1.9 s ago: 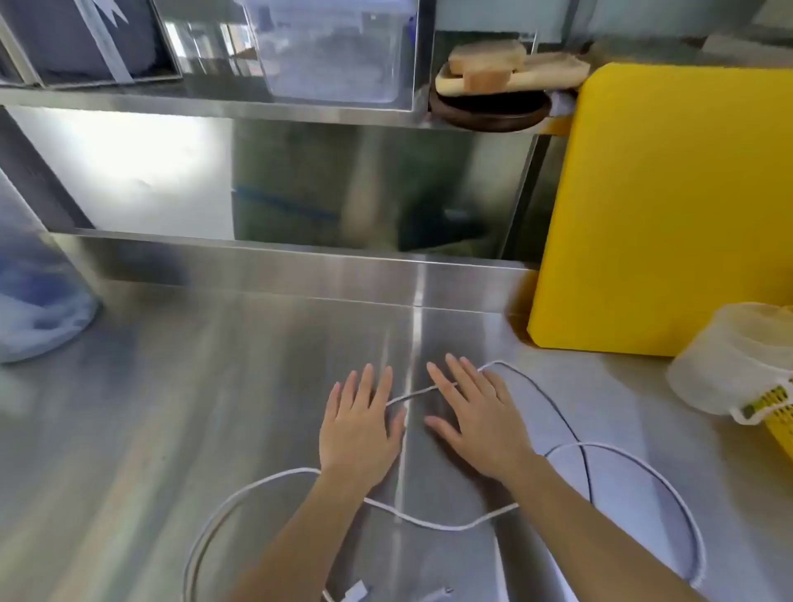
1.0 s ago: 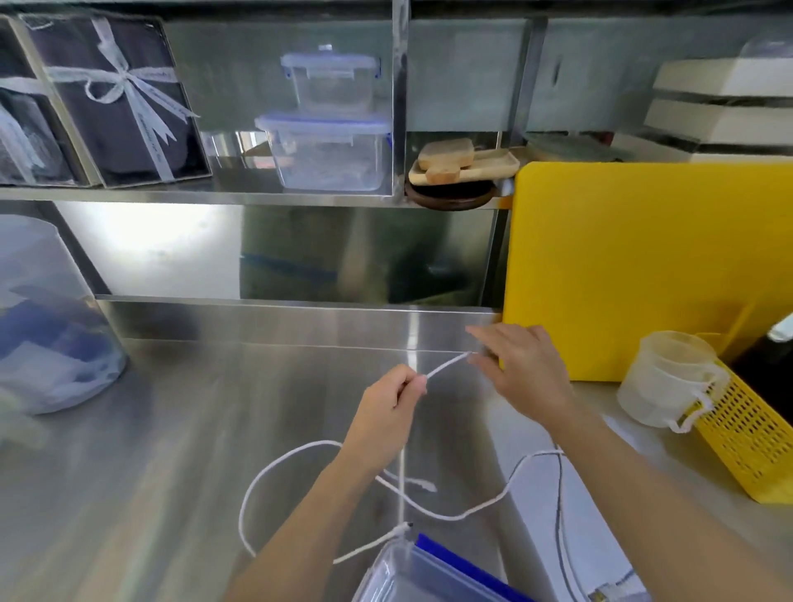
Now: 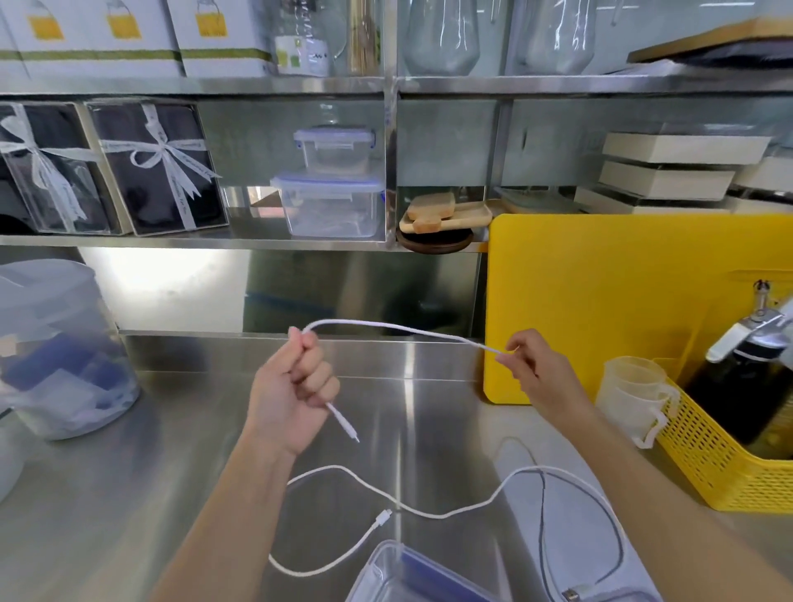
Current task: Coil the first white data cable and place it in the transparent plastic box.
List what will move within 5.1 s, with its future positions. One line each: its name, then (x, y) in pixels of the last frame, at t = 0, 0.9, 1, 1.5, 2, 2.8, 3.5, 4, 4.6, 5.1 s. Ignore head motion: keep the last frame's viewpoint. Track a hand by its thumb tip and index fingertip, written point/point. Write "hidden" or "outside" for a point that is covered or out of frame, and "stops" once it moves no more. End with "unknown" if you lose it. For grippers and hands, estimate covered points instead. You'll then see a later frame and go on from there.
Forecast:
white data cable: (458, 339) (416, 358) (396, 345) (356, 329) (364, 409) (370, 352) (383, 421) (425, 458) (395, 421) (415, 436)
left hand: (298, 328)/(307, 345) (370, 356)/(385, 378) (344, 339)/(362, 356) (263, 310)/(275, 321) (321, 320)/(341, 337) (317, 324)/(331, 342) (395, 371)/(403, 418) (417, 390)/(420, 443) (379, 375)/(375, 404) (401, 392)/(400, 425)
right hand: (497, 354)/(505, 354) (442, 352)/(458, 359) (447, 366)/(459, 370) (453, 415)/(446, 396) (443, 444)/(452, 460) (482, 372)/(489, 383) (423, 453)/(421, 468) (414, 413)/(403, 396) (454, 441)/(472, 474) (414, 440)/(425, 444)

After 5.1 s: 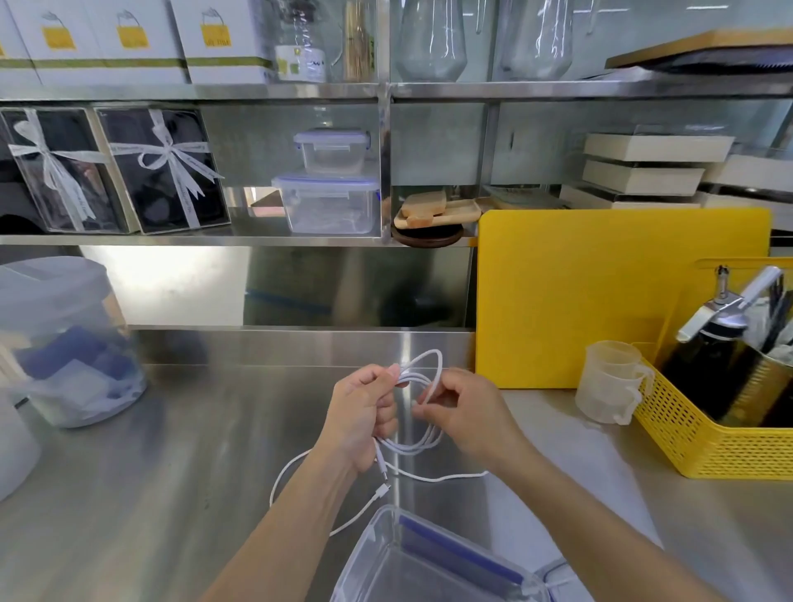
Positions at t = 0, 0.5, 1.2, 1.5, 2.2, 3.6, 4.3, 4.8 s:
white data cable: (411, 407) (404, 403) (435, 423) (435, 436) (414, 425) (438, 487) (419, 587) outside
left hand: (398, 366)/(397, 391) (384, 359)/(386, 380) (430, 376)/(442, 402) (404, 407)/(402, 437) (390, 414)/(385, 418) (432, 449)/(436, 457) (411, 539)/(410, 525) (387, 572)/(399, 540)
right hand: (410, 407)/(420, 407) (423, 409)/(429, 418) (449, 388)/(444, 414) (444, 401)/(452, 421) (425, 426)/(431, 436) (440, 454)/(442, 449) (416, 554)/(441, 554) (412, 572)/(417, 566)

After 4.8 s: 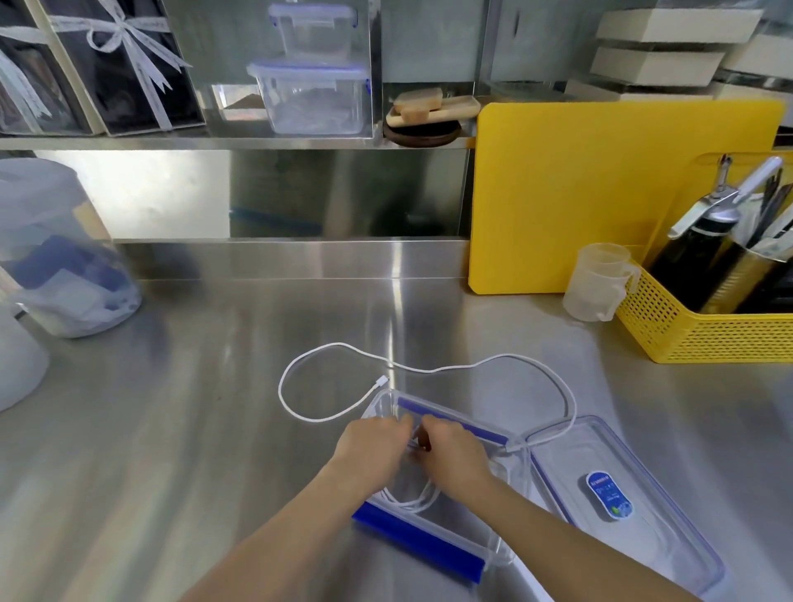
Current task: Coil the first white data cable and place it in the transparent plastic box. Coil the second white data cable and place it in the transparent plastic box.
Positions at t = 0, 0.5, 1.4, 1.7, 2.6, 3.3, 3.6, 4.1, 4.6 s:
white data cable: (411, 482) (410, 493) (405, 457) stops
white data cable: (428, 371) (428, 371) (428, 371) (413, 369) (449, 251) (473, 225) (456, 242) (400, 283) (420, 227)
left hand: (390, 438)/(399, 415) (394, 462)/(399, 446) (384, 369)/(381, 346) (372, 382)/(377, 369) (388, 272)/(385, 290) (379, 249)/(373, 275) (322, 212)/(337, 221) (404, 261)/(411, 284) (382, 228)/(390, 248)
right hand: (411, 439)/(416, 435) (413, 464)/(407, 453) (416, 384)/(415, 350) (421, 365)/(428, 366) (470, 249)/(466, 252) (493, 225)/(507, 215) (487, 264)/(489, 261) (407, 268)/(400, 276) (483, 202)/(493, 201)

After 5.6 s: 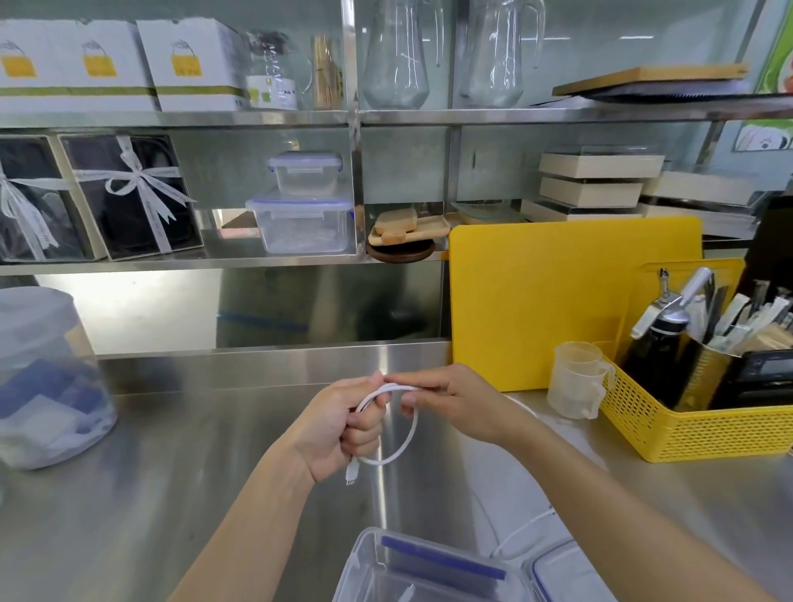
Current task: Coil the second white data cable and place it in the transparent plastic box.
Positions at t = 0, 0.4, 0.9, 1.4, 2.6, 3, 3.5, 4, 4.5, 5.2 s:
white data cable: (394, 416) (405, 431) (389, 353) (387, 433) (385, 443) (405, 434) (401, 424) (393, 425) (408, 425) (389, 416)
left hand: (380, 369)/(381, 403) (405, 383)/(411, 431) (337, 324)/(341, 351) (400, 382)/(417, 411) (403, 380)/(417, 419) (406, 377)/(396, 423) (391, 380)/(410, 388) (375, 393)/(392, 397) (387, 389)/(406, 393) (370, 384)/(385, 381)
right hand: (399, 390)/(376, 379) (402, 401)/(402, 418) (474, 376)/(456, 358) (388, 410)/(389, 412) (391, 413)/(400, 420) (417, 399)/(409, 416) (414, 392)/(416, 420) (437, 371)/(435, 380) (409, 426)/(417, 394) (435, 426)/(436, 437)

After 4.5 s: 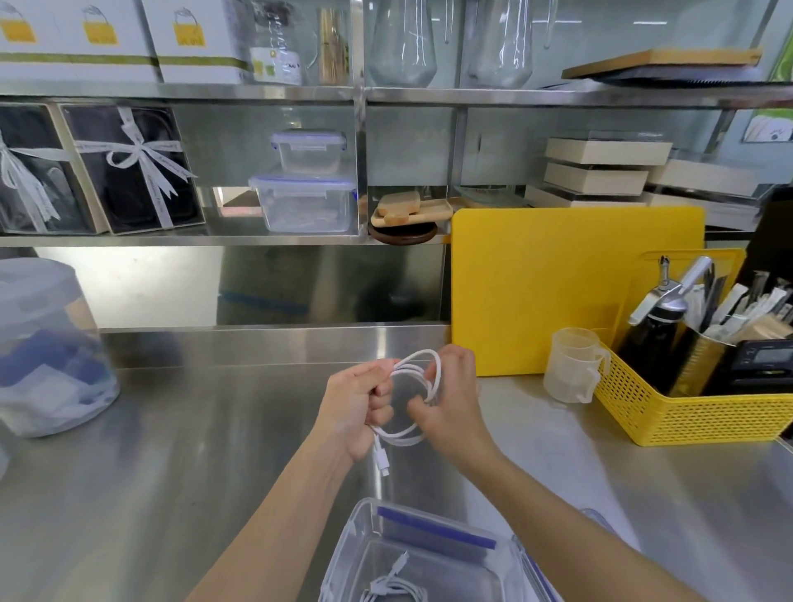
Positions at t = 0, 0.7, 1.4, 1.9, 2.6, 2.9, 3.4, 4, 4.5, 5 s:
white data cable: (406, 400) (389, 391) (430, 401) (425, 407) (404, 413) (408, 411) (426, 443) (431, 444) (435, 445) (437, 458)
left hand: (387, 365)/(406, 369) (370, 359)/(386, 357) (400, 397)/(404, 411) (430, 404)/(393, 392) (385, 395)/(385, 390) (386, 424)/(405, 401) (401, 419)/(415, 431) (411, 417)/(420, 441) (415, 416)/(424, 438) (416, 434)/(433, 446)
right hand: (407, 401)/(416, 370) (433, 401)/(434, 412) (435, 364)/(428, 377) (434, 373)/(429, 382) (406, 403)/(405, 397) (426, 421)/(417, 413) (432, 425)/(434, 405) (436, 428)/(424, 402) (447, 419)/(443, 415) (446, 421)/(444, 428)

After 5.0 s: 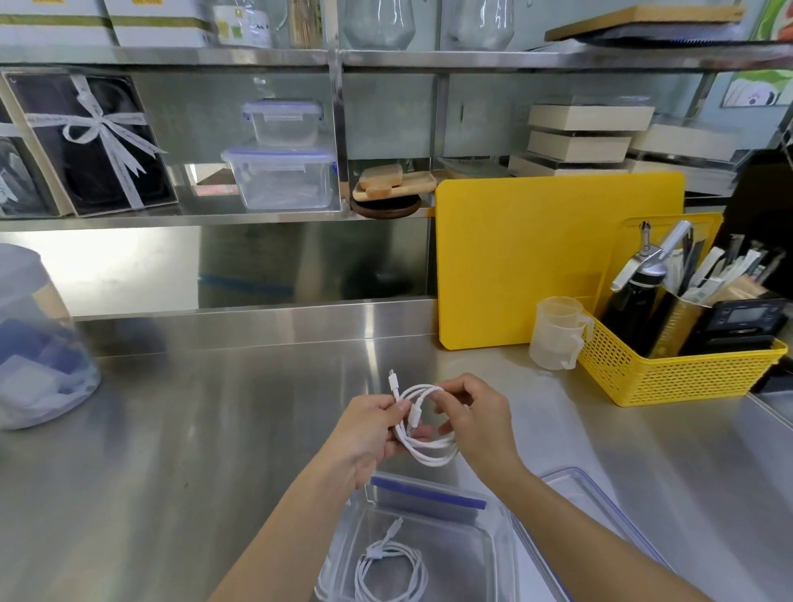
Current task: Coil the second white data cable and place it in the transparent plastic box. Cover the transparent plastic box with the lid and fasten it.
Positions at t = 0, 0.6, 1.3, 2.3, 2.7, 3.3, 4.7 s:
white data cable: (426, 425) (431, 480) (457, 572) (461, 577) stops
clear plastic lid with blue label: (589, 528) (589, 528) (589, 528) (589, 528) outside (743, 579) outside
left hand: (405, 404)/(422, 414) (413, 463)/(412, 453) (433, 536)/(433, 540) (550, 502)/(519, 437) (572, 558)/(520, 465) (558, 456)/(544, 464) (350, 529)/(332, 531)
right hand: (434, 390)/(432, 396) (427, 451)/(445, 453) (475, 519)/(470, 516) (557, 509)/(576, 460) outside/(693, 571) (617, 586)/(650, 528) (484, 500)/(486, 491)

